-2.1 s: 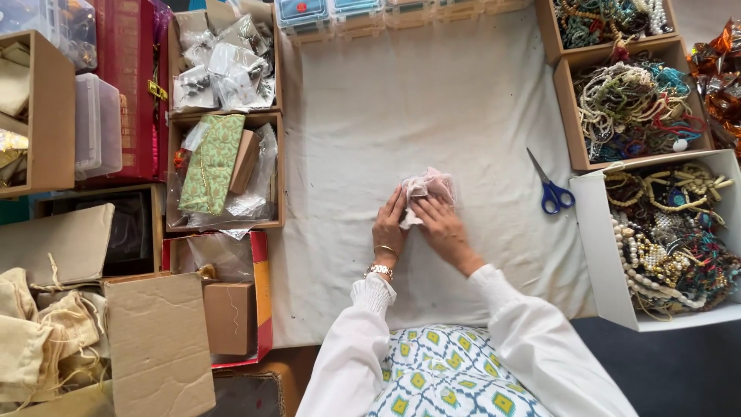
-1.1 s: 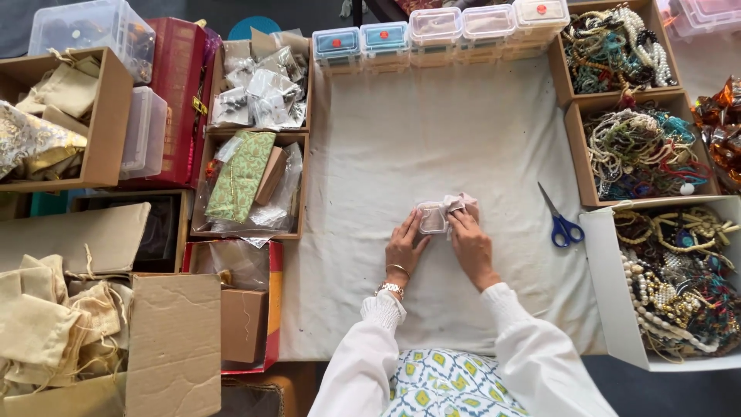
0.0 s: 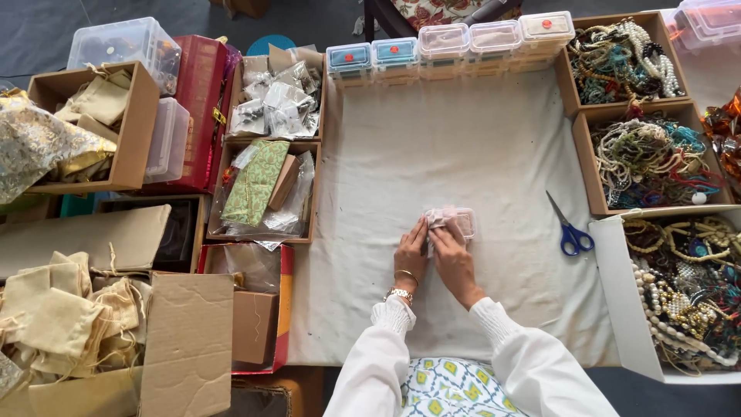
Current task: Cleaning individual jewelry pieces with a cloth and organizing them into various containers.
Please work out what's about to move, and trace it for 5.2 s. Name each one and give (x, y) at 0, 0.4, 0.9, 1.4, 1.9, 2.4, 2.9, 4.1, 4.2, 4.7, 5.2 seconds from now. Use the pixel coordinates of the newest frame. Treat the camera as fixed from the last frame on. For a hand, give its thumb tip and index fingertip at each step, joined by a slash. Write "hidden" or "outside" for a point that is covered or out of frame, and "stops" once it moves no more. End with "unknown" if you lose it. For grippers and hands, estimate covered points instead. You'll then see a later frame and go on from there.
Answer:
pale pink cloth: (440, 221) (461, 210) (462, 211) (464, 213) (461, 214) (454, 214) (450, 212) (443, 221) (449, 219) (450, 216) (455, 213)
clear plastic box with tan insert: (456, 224) (441, 224) (443, 225) (443, 226) (442, 226) (441, 225) (440, 227) (458, 224) (442, 224) stops
right hand: (437, 246)/(432, 231) (453, 235)/(450, 218) (452, 236)/(450, 222) (456, 237)/(453, 223) (453, 236)/(450, 222) (445, 237)/(444, 223) (445, 231)/(443, 218) (444, 248)/(438, 233) (458, 240)/(452, 227) (451, 237)/(445, 223) (454, 233)/(449, 216)

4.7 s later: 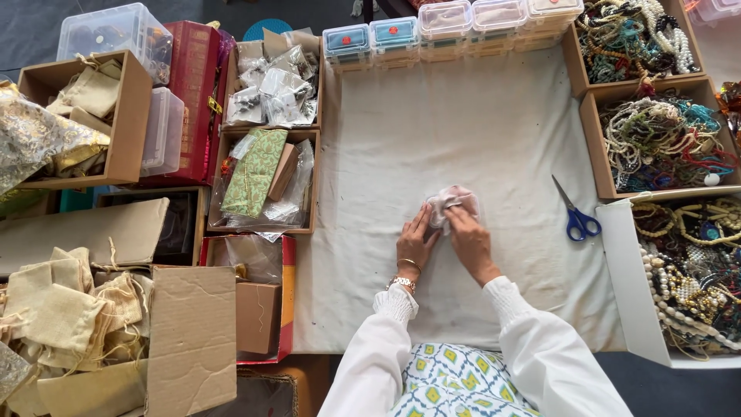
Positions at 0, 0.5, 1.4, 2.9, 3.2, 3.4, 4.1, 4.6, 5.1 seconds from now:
pale pink cloth: (452, 202) (456, 198) (508, 192) (506, 180) stops
clear plastic box with tan insert: (445, 210) (440, 212) (450, 209) (424, 118) stops
clear box with cream insert and red sticker: (555, 3) (555, 3) (555, 3) (555, 3) (555, 3) (555, 3) (535, 16) (536, 16) (493, 116)
left hand: (439, 234)/(430, 204) (439, 235)/(428, 206) (439, 233)/(427, 205) (395, 206)/(376, 193) stops
right hand: (453, 223)/(446, 209) (456, 218)/(450, 201) (514, 201)/(522, 180) (440, 134)/(425, 104) (435, 89)/(436, 41) (448, 67)/outside (544, 60)/outside (543, 49)/outside (506, 143)/(495, 100)

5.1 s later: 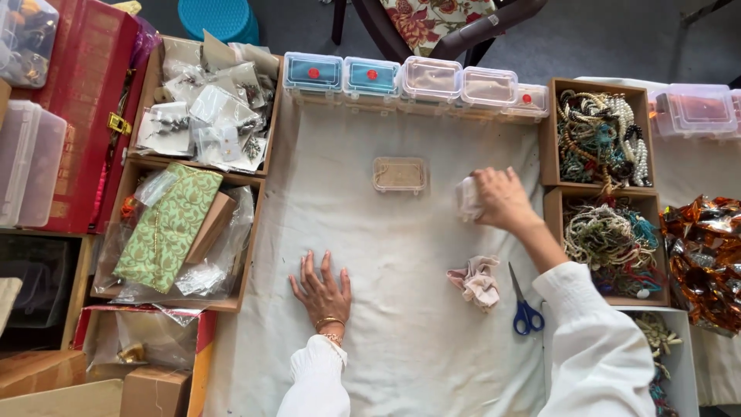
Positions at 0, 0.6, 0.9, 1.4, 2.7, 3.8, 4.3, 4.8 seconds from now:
clear box with cream insert and red sticker: (472, 193) (487, 205) (487, 205) (487, 205) (487, 205) (487, 205) (469, 178) (299, 63)
clear box with blue insert and red sticker: (313, 72) (313, 72) (313, 72) (302, 75) (553, 88) (387, 234) stops
clear box with blue insert and red sticker: hidden hidden hidden (295, 95) (544, 103) (542, 96) stops
right hand: (478, 221)/(477, 171) (385, 170)/(379, 132) (313, 111)/(304, 33) (305, 104)/(301, 44) (550, 119)/(554, 71) (433, 245)/(432, 181) (464, 209)/(466, 159) (306, 98)/(299, 42)

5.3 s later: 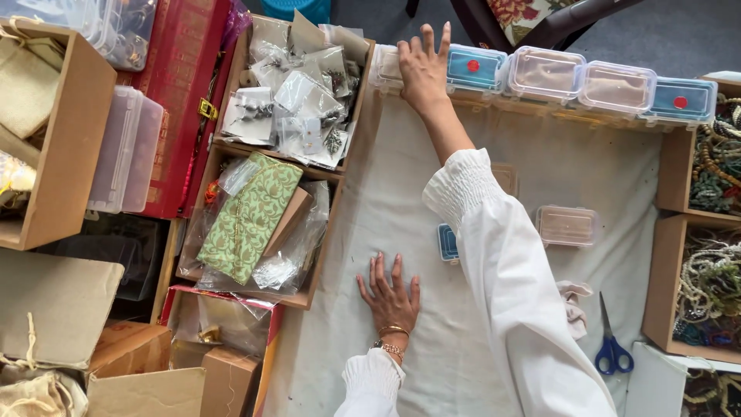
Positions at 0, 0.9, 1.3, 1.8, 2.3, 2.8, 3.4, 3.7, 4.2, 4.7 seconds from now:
clear plastic box with beige insert: (567, 226) (567, 226) (567, 226) (567, 226) (567, 226) (567, 226) (567, 226) (567, 226) (564, 229) (709, 106)
clear box with blue insert and red sticker: (448, 242) (437, 140) (399, 56) (403, 60) (410, 61) stops
right hand: (404, 91)/(403, 45) (453, 169)/(443, 116) (409, 84)/(403, 27) (412, 90)/(404, 32) (493, 198)/(496, 158) (502, 223)/(515, 170) (657, 139)/(702, 113) (656, 141)/(706, 115) (553, 251)/(566, 202) (694, 141)/(727, 84)

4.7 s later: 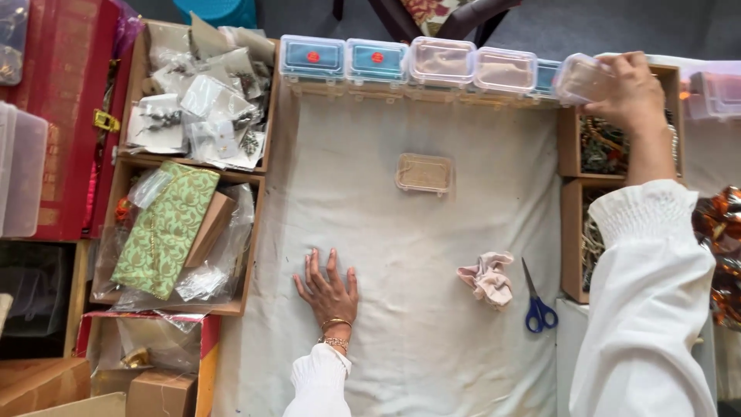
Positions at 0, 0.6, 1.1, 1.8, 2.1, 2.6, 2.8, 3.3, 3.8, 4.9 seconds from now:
pale pink cloth: (487, 279) (487, 279) (487, 279) (487, 279) (487, 279) (487, 279) (487, 279) (487, 279) (491, 284) (412, 385)
clear plastic box with tan insert: (424, 174) (424, 174) (416, 175) (373, 56) (361, 49) (362, 56) (375, 69) stops
clear plastic box with beige insert: (585, 80) (570, 74) (563, 82) stops
left hand: (350, 269)/(332, 250) (351, 269)/(333, 250) (347, 271)/(328, 254) (348, 272)/(329, 255) (349, 273)/(329, 255) (348, 272)/(328, 255) (347, 274)/(328, 256) (345, 273)/(327, 254) (351, 280)/(327, 267) (397, 344)/(395, 336)
right hand: (582, 114)/(600, 60) (566, 107)/(579, 42) (418, 203)/(419, 162) (381, 88)/(377, 28) (371, 76)/(363, 20) (376, 87)/(365, 26) (359, 83)/(363, 15) (427, 231)/(426, 218) (485, 289)/(493, 274) (418, 340)/(416, 321)

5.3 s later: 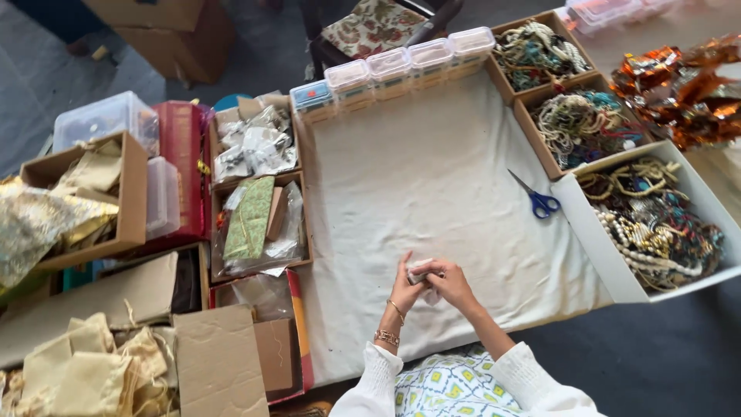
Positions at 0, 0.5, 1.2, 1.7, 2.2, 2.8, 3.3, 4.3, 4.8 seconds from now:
pale pink cloth: (421, 276) (395, 257) (395, 240) (393, 240) (400, 237) (400, 237) (404, 235) (405, 240) (472, 236)
multicolored teal and red bead necklace: (671, 229) (671, 229) (671, 229) (671, 229) (678, 225) (700, 195) outside (440, 207) (440, 207)
left hand: (429, 280)/(413, 249) (398, 253)/(392, 245) (391, 241)/(395, 229) (390, 240)/(394, 228) (396, 236)/(399, 223) (395, 235)/(398, 224) (399, 234)/(403, 223) (400, 240)/(405, 228) (476, 245)/(456, 217)
right hand: (428, 274)/(417, 265) (564, 240)/(562, 232) (632, 226)/(628, 224) (641, 229)/(644, 222) (669, 230)/(673, 223) (737, 195)/(732, 196) outside (479, 204)/(477, 190) (474, 239)/(474, 224)

